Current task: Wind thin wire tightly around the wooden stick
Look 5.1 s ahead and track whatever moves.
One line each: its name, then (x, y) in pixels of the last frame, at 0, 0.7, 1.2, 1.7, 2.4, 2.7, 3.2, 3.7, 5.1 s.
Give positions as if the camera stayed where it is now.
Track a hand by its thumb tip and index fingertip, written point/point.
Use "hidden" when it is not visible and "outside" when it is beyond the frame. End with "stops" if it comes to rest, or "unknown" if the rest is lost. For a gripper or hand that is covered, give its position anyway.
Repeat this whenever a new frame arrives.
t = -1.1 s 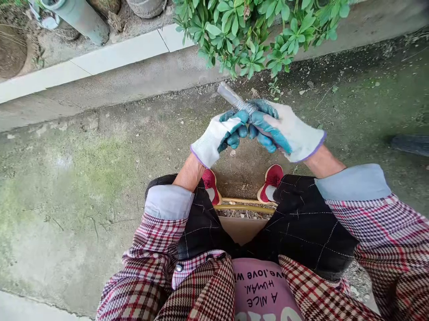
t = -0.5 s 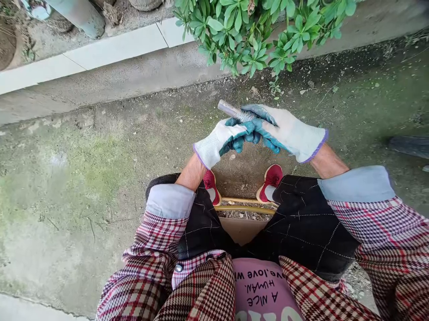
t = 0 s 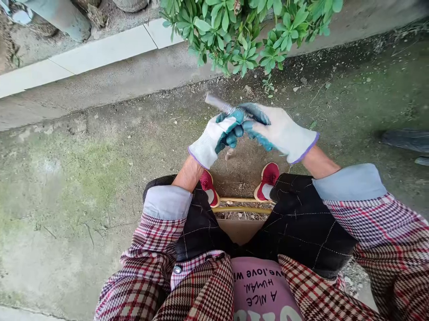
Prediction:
wooden stick wrapped with thin wire: (241, 116) (251, 104) (253, 113) (252, 122) (249, 127) (242, 118) (240, 116) stops
left hand: (246, 105)/(239, 122) (241, 116)/(247, 118) (248, 119)/(242, 124) (250, 123)/(241, 125) (254, 115)/(238, 127) (248, 113)/(235, 121) (244, 122)/(237, 123) (246, 114)/(237, 121) (249, 119)/(238, 124)
right hand: (242, 127)/(235, 111) (252, 118)/(247, 99) (247, 116)/(254, 120) (251, 119)/(247, 139) (242, 120)/(251, 136) (241, 130)/(248, 125) (242, 130)/(255, 127) (241, 129)/(254, 129) (236, 132)/(253, 131)

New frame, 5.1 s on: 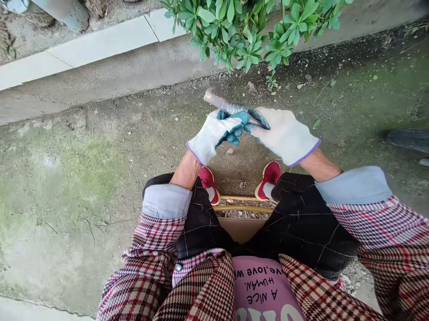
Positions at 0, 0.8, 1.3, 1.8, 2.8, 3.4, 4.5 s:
wooden stick wrapped with thin wire: (241, 113) (241, 112) (242, 115) (245, 117) (250, 122) (246, 120) (251, 110)
left hand: (253, 115)/(241, 121) (256, 115)/(243, 121) (250, 104)/(243, 117) (245, 103)/(241, 118) (250, 103)/(244, 118) (253, 106)/(243, 118) (248, 111)/(240, 117)
right hand: (240, 129)/(257, 129) (249, 127)/(257, 126) (252, 129)/(262, 127) (248, 129)/(256, 133) (245, 126)/(249, 136) (246, 131)/(254, 133) (257, 123)/(254, 119)

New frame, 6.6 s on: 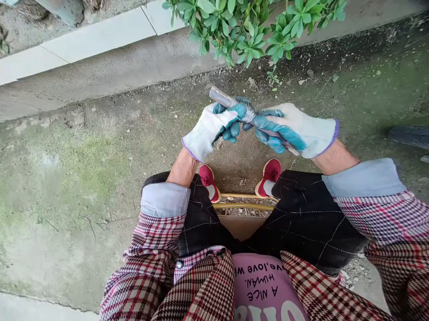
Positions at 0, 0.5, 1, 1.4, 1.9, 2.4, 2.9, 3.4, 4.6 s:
wooden stick wrapped with thin wire: (252, 118) (255, 124) (256, 121) (258, 123) (252, 107) (247, 108) (242, 112) (242, 112) (252, 103)
left hand: (246, 108)/(239, 118) (251, 109)/(242, 123) (249, 122)/(249, 119) (253, 126)/(254, 114) (250, 114)/(242, 114) unknown
right hand: (248, 122)/(253, 132) (248, 123)/(253, 133) (248, 127)/(251, 135) (253, 120)/(264, 136) (252, 121)/(267, 125) (251, 119)/(254, 117) (248, 129)/(256, 126) (248, 128)/(253, 125) (251, 113)/(256, 121)

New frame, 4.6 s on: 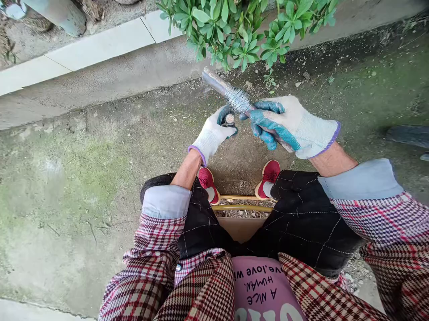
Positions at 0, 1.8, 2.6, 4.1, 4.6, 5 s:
wooden stick wrapped with thin wire: (245, 107) (260, 242) (283, 320) (246, 259) (246, 257) (243, 250)
bare wooden stick: (229, 119) outside outside (231, 306) (230, 300) (225, 286)
left hand: (236, 129)/(238, 112) outside/(218, 295) outside/(212, 310) (215, 285)/(218, 281) (216, 279)/(219, 267) unknown
right hand: (245, 116)/(250, 123) (246, 247)/(253, 230) outside/(249, 291) (222, 305)/(233, 280) (221, 299)/(228, 267) (225, 274)/(232, 263)

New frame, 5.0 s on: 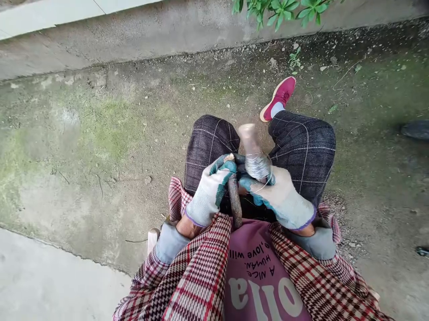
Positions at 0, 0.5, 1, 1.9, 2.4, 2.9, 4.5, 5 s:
wooden stick wrapped with thin wire: (257, 164) (317, 157) (334, 160) (317, 162) (303, 143) (286, 168) (253, 170) (264, 148)
bare wooden stick: (236, 190) (230, 189) (230, 195) (207, 178) (198, 196) (188, 213) hidden hidden
right hand: (237, 181)/(244, 178) (285, 161)/(283, 157) (310, 155)/(309, 160) (328, 149)/(318, 143) (308, 115)/(310, 123) (284, 137)/(291, 146) (244, 166)/(243, 169) unknown

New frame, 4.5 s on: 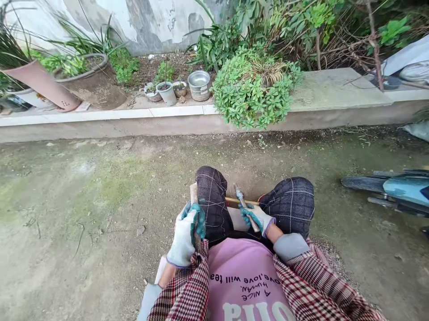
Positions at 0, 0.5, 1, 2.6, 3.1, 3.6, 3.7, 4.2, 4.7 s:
wooden stick wrapped with thin wire: (245, 207) (251, 191) (255, 177) (245, 183) (245, 187) stops
bare wooden stick: hidden hidden (216, 205) (213, 197) (216, 196) (217, 195) (217, 195) (220, 195) (221, 196)

